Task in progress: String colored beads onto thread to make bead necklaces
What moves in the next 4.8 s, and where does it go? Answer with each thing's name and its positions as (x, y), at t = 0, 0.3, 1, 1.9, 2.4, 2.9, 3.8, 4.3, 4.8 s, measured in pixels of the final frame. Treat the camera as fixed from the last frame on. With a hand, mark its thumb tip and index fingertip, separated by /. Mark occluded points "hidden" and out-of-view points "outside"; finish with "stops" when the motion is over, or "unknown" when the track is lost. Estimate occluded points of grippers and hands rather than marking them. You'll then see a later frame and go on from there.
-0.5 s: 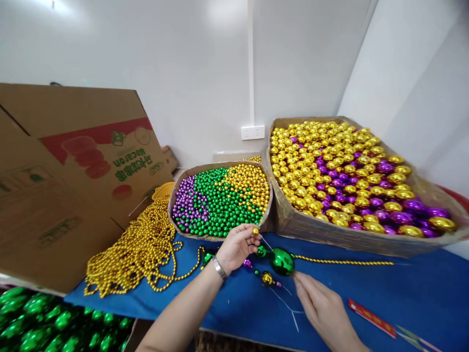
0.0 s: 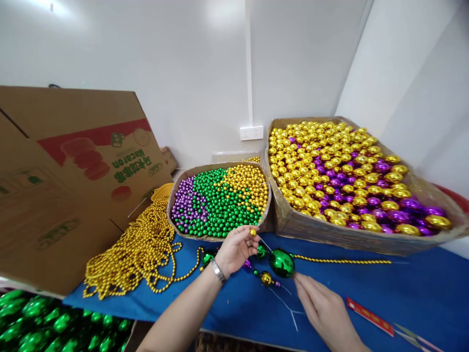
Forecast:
long threading needle: (265, 244) (266, 248) (268, 250) (299, 246) (315, 244) (307, 245) (291, 246) (273, 263) (270, 265)
large green bead: (281, 263) (282, 266) (284, 269) (295, 279) (297, 292) stops
large purple bead: hidden hidden hidden hidden hidden hidden (253, 218) (246, 241) (243, 243)
left hand: (251, 229)/(256, 229) (252, 230)/(260, 232) (256, 233)/(264, 235) (306, 250)/(306, 253) (329, 198)/(337, 198) (327, 200)/(338, 197) (254, 221)/(253, 209) (241, 236)/(248, 231) (238, 235)/(249, 235)
right hand: (301, 285)/(289, 276) (302, 286)/(290, 277) (306, 288)/(294, 280) (307, 269)/(296, 256) (318, 260)/(304, 254) unknown

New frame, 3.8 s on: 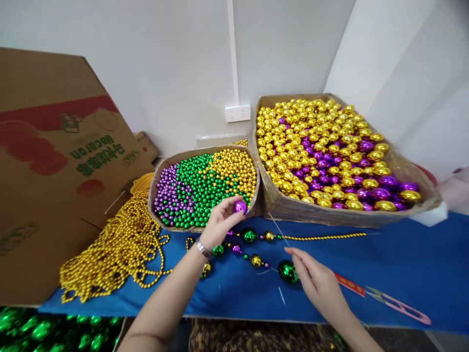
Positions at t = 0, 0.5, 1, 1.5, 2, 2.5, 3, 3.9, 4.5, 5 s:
long threading needle: (279, 231) (262, 249) (259, 251) (264, 248) (281, 246) (273, 258) (260, 232) (257, 235) stops
large purple bead: (240, 207) (234, 231) (231, 233) (240, 234) (259, 236) (262, 251) (277, 248) (273, 249) stops
large gold bead: hidden (218, 217) (218, 217) (218, 217) (218, 217) (218, 217) hidden hidden (231, 216) (235, 219)
small green bead: hidden hidden hidden hidden hidden hidden hidden (245, 223) (263, 240) (259, 240)
left hand: (242, 210)/(241, 197) (228, 227)/(236, 221) (225, 226)/(237, 224) (238, 231)/(244, 224) (262, 237)/(264, 224) (264, 250)/(267, 239) (232, 204)/(236, 207) (244, 223)/(244, 217) (233, 221)/(233, 209) (234, 215)/(235, 211)
right hand: (295, 260)/(286, 250) (284, 273)/(273, 263) (283, 273)/(272, 263) (286, 268)/(277, 261) (298, 261)/(288, 257) (284, 267)/(274, 260) (289, 263)/(281, 255) (287, 265)/(277, 256) (285, 265)/(276, 257) (281, 265)/(273, 258)

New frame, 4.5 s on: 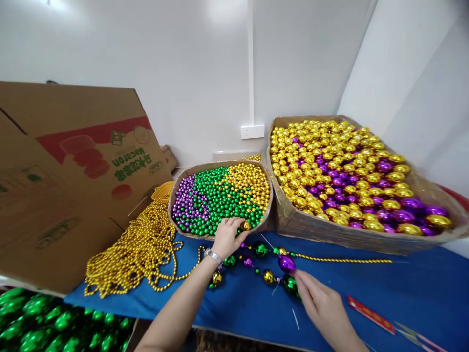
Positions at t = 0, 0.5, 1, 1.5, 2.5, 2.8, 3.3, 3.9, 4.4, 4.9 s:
long threading needle: (269, 243) (267, 245) (268, 249) (268, 249) hidden hidden (259, 244) (253, 243) (271, 250) (293, 259)
large gold bead: (245, 226) (250, 228) (252, 233) (250, 234) (259, 244) (262, 249) (270, 254) (264, 253) (268, 253) (314, 292)
small green bead: (276, 252) (272, 252) (271, 254) (271, 256) (270, 252) (273, 258) (279, 262) (275, 261) (279, 261) hidden
small purple bead: hidden hidden hidden hidden hidden hidden hidden (244, 237) (254, 242) hidden
left hand: (247, 231)/(247, 220) (249, 224)/(249, 221) (247, 228)/(248, 228) (246, 230)/(246, 229) (259, 246)/(253, 237) (264, 252)/(259, 240) (207, 218)/(210, 217) (243, 234)/(244, 232) (257, 243)/(255, 236) (318, 278)/(321, 280)
right hand: (300, 280)/(290, 272) (296, 280)/(287, 273) (297, 282)/(287, 275) (296, 282)/(286, 274) (295, 277)/(288, 268) (289, 272)/(284, 262) (295, 274)/(289, 262) (294, 273)/(290, 262) (302, 273)/(297, 262) (328, 292)/(322, 282)

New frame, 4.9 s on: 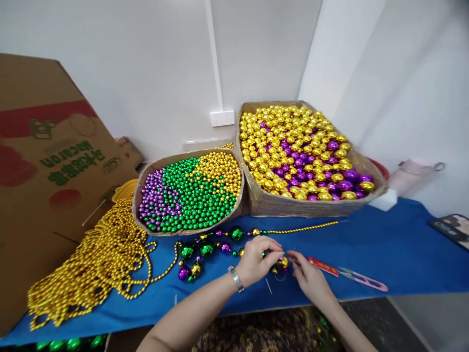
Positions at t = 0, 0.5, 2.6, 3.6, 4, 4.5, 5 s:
long threading needle: (262, 238) (286, 243) (303, 219) (257, 242) (232, 268) (235, 267) (245, 271)
large gold bead: (282, 262) (285, 267) (256, 263) stops
large green bead: hidden hidden hidden (68, 338) (200, 252) (207, 248) (227, 261)
left hand: (283, 251)/(285, 252) (289, 223)/(288, 223) unknown
right hand: (293, 259)/(289, 252) (289, 255)/(282, 252) (295, 243)/(292, 241) (266, 268)/(260, 262) (256, 290)/(247, 282) (260, 288)/(249, 280) (256, 281)/(247, 273)

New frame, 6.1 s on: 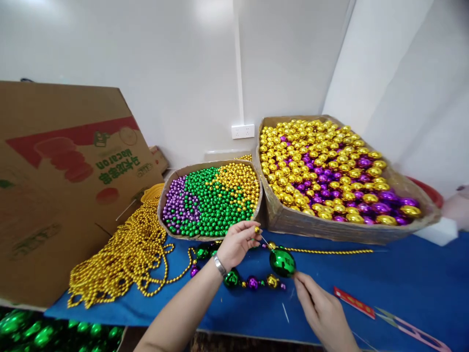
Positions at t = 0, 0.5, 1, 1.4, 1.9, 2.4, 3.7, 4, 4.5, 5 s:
long threading needle: (265, 242) (274, 252) (296, 249) (318, 246) (347, 242) (408, 245) (341, 248) (310, 240) (290, 253) (289, 260)
multicolored bead necklace: (232, 274) (232, 274) (232, 274) (256, 242) (255, 243) (257, 241) (221, 252) stops
large green bead: (282, 262) (285, 264) (299, 284) (305, 290) hidden hidden (268, 266) stops
small gold bead: (257, 230) (268, 243) (284, 257) (296, 269) (310, 282) (290, 271) (285, 272) stops
large purple bead: hidden hidden hidden hidden hidden hidden (335, 186) (293, 204) (269, 221) (276, 235)
left hand: (256, 229)/(258, 225) (271, 245)/(270, 235) (303, 273)/(307, 274) (316, 281)/(320, 284) (316, 289)/(320, 286) (289, 276)/(290, 270) (336, 195)/(341, 191) (292, 198)/(294, 196) (264, 213)/(267, 215) (274, 230)/(273, 228)
right hand: (298, 284)/(291, 275) (301, 283)/(294, 275) (317, 283)/(308, 273) (333, 273)/(326, 270) (343, 260)/(334, 263) (401, 265)/(387, 266) (352, 275)/(335, 261) (327, 274)/(319, 257) (310, 279)/(298, 266) (303, 281)/(294, 273)

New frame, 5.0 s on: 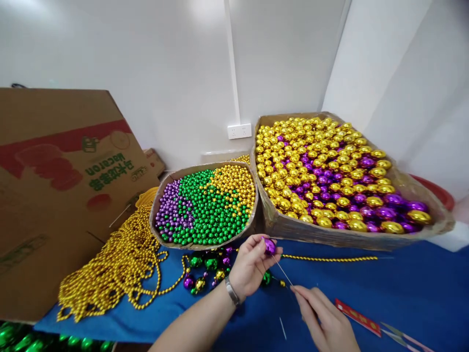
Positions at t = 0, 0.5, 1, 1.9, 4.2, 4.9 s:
long threading needle: (284, 274) (279, 274) (272, 256) (268, 263) hidden hidden
multicolored bead necklace: (212, 264) (212, 264) (212, 264) (212, 264) (244, 272) (242, 263)
large purple bead: (269, 247) (258, 253) (282, 284) (282, 290) (309, 296) (309, 296)
left hand: (267, 243)/(267, 238) (259, 247)/(259, 242) (235, 232)/(235, 224) (251, 243)/(254, 238) (302, 246)/(300, 254) (293, 246)/(292, 251)
right hand: (299, 299)/(289, 288) (295, 300)/(287, 290) (299, 303)/(292, 290) (300, 303)/(291, 293) (449, 292)/(459, 295) (380, 263)/(380, 263)

